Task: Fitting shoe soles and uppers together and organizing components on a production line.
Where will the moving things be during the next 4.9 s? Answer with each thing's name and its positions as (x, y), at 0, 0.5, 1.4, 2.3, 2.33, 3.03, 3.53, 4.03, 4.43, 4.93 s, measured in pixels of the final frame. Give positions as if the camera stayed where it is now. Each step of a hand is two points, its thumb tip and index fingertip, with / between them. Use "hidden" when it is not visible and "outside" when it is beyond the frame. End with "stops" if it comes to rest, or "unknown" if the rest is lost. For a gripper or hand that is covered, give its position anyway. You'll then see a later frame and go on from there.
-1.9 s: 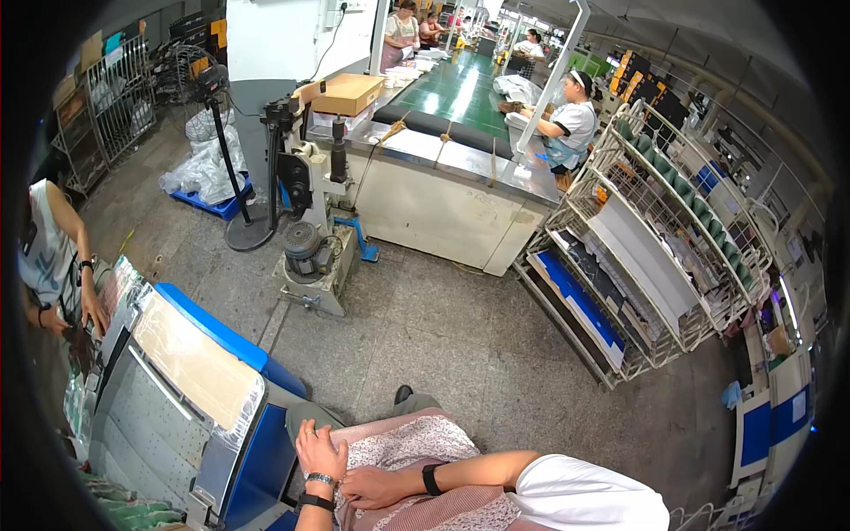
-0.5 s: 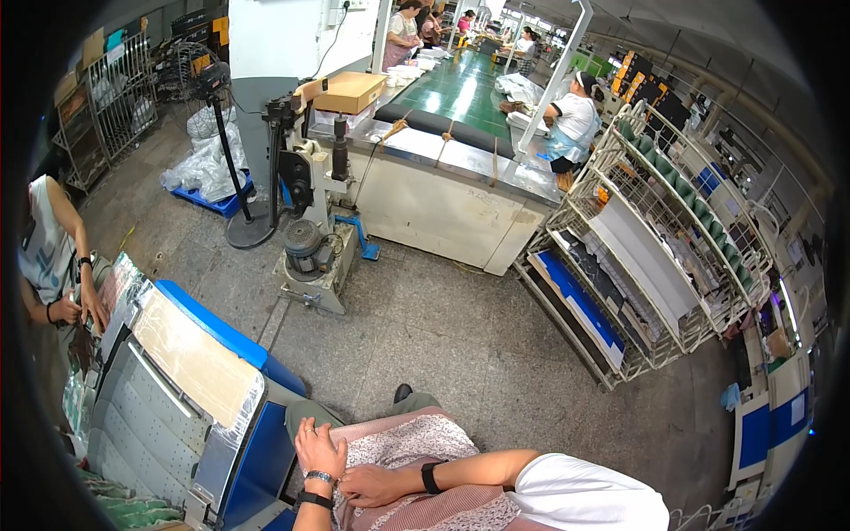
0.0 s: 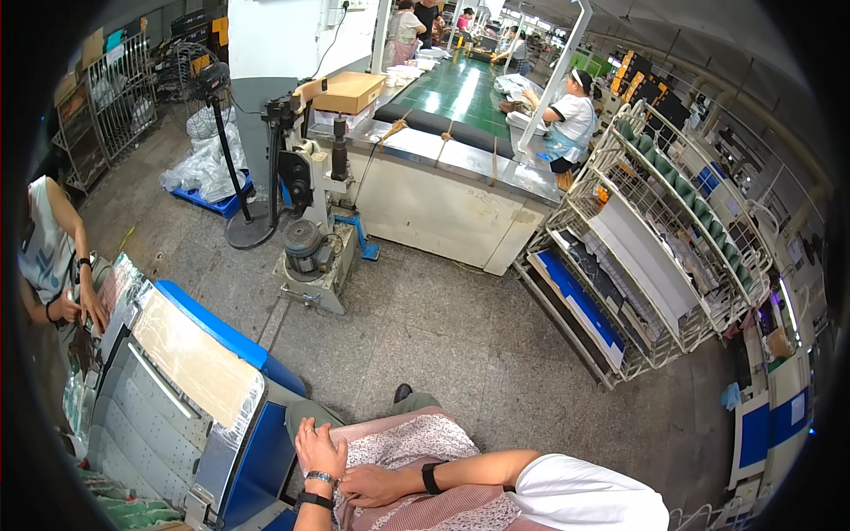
brown suede lace-up shoe: (81, 349) (81, 349) (81, 349) (81, 349) (81, 349) (81, 349) (160, 334) (169, 348) (223, 409) (225, 409)
green plastic shoe last: hidden hidden (154, 312) (154, 312) (154, 312) (154, 312) (159, 317) (173, 333) (220, 378) (220, 376)
left hand: (343, 443)/(327, 426) (343, 442)/(327, 426) (341, 444)/(326, 428) (350, 437)/(336, 422) (350, 437)/(336, 422) (302, 408)/(290, 390) (153, 347)/(140, 308) (173, 363)/(155, 333) (231, 406)/(199, 386) (230, 399)/(204, 381)

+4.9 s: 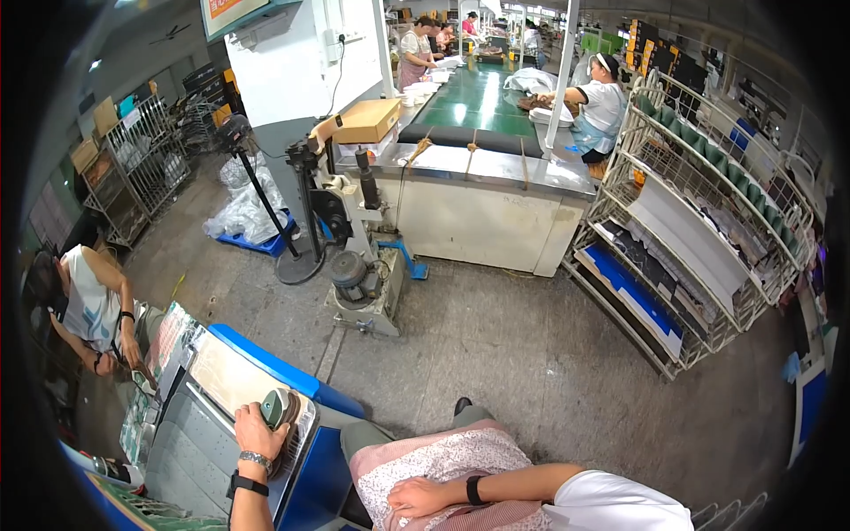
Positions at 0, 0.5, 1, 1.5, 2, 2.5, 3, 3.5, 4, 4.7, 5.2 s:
left hand: (285, 426)/(259, 411) (262, 416)/(259, 410) (246, 424)/(249, 411) (250, 417)/(255, 421) (263, 418)/(253, 428) (261, 413)/(254, 428) (261, 413)/(254, 429) (260, 414)/(254, 427) (261, 416)/(253, 422) (265, 414)/(254, 418) (292, 424)/(265, 409)

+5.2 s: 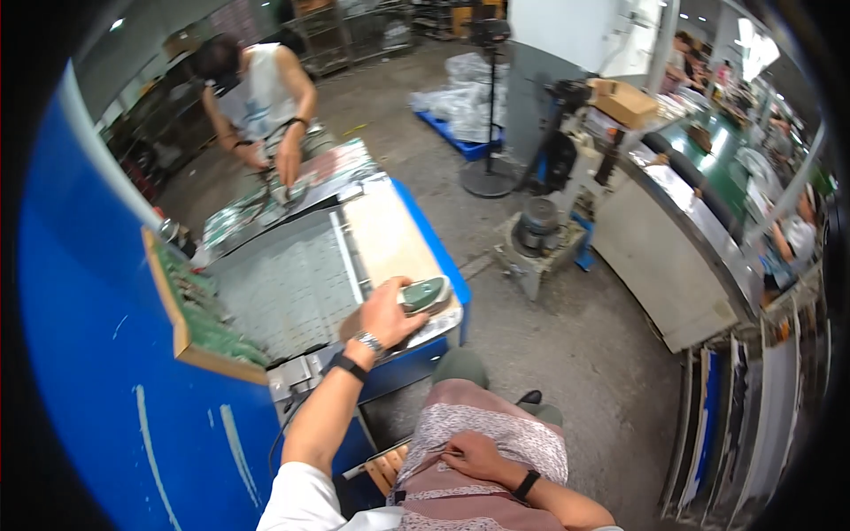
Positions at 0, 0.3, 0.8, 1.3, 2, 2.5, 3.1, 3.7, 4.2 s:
brown suede lace-up shoe: (392, 316) (392, 312) (405, 311) (401, 322) (641, 182) (664, 166) (641, 138) (642, 143) (643, 145)
green plastic shoe last: (422, 293) (426, 285) (425, 286) (421, 291) (660, 105) (674, 106) hidden hidden hidden
left hand: (424, 314)/(408, 284) (423, 312)/(410, 281) (406, 328)/(382, 298) (404, 342)/(375, 312) (636, 188)/(617, 188) (644, 155)/(641, 163) (613, 131)/(623, 139) (620, 142)/(624, 143) (622, 144)/(620, 149)
right hand: (443, 457)/(451, 452) (449, 457)/(456, 452) (493, 437)/(488, 432) (571, 357)/(564, 358) (656, 186)/(636, 166) (658, 149)/(652, 143) (624, 122)/(628, 119) (626, 135)/(630, 127) (630, 134)/(632, 120)

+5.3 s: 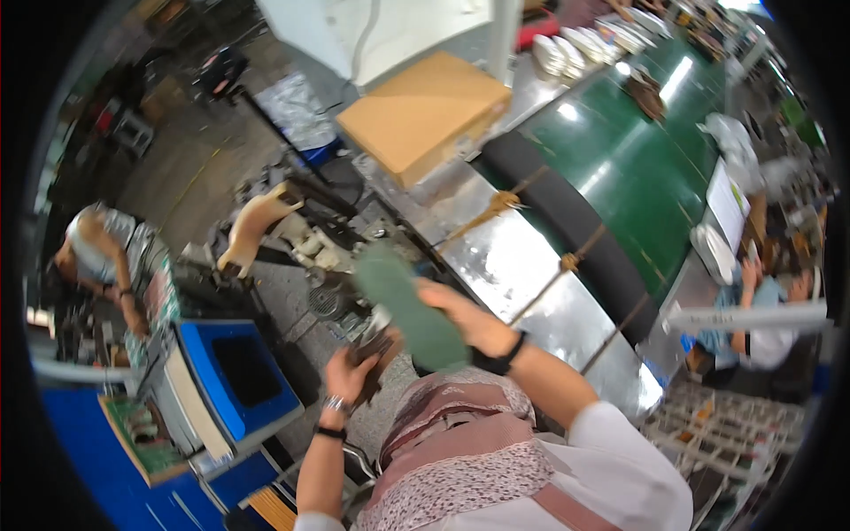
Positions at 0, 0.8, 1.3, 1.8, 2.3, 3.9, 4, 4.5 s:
brown suede lace-up shoe: (371, 361) (509, 270) stops
green plastic shoe last: (409, 311) (597, 316) (595, 304) (567, 335) stops
brown shoe with green last: (132, 343) (132, 343) (132, 343) (132, 343) (132, 343) (132, 343) (132, 343) (172, 388)
left hand: (376, 358)/(362, 354) (436, 356)/(431, 352) (414, 422)/(413, 421) (322, 427)/(322, 426) (396, 444)/(397, 444) (248, 425)/(229, 420) (213, 417)/(192, 408) (188, 394)/(174, 375)
right hand: (422, 291)/(396, 292) (592, 319)/(610, 309) (570, 312)/(590, 293) (514, 346)/(514, 327) (488, 355)/(488, 350) (453, 348)/(452, 347) (442, 362)/(440, 360) (442, 435)/(452, 430)

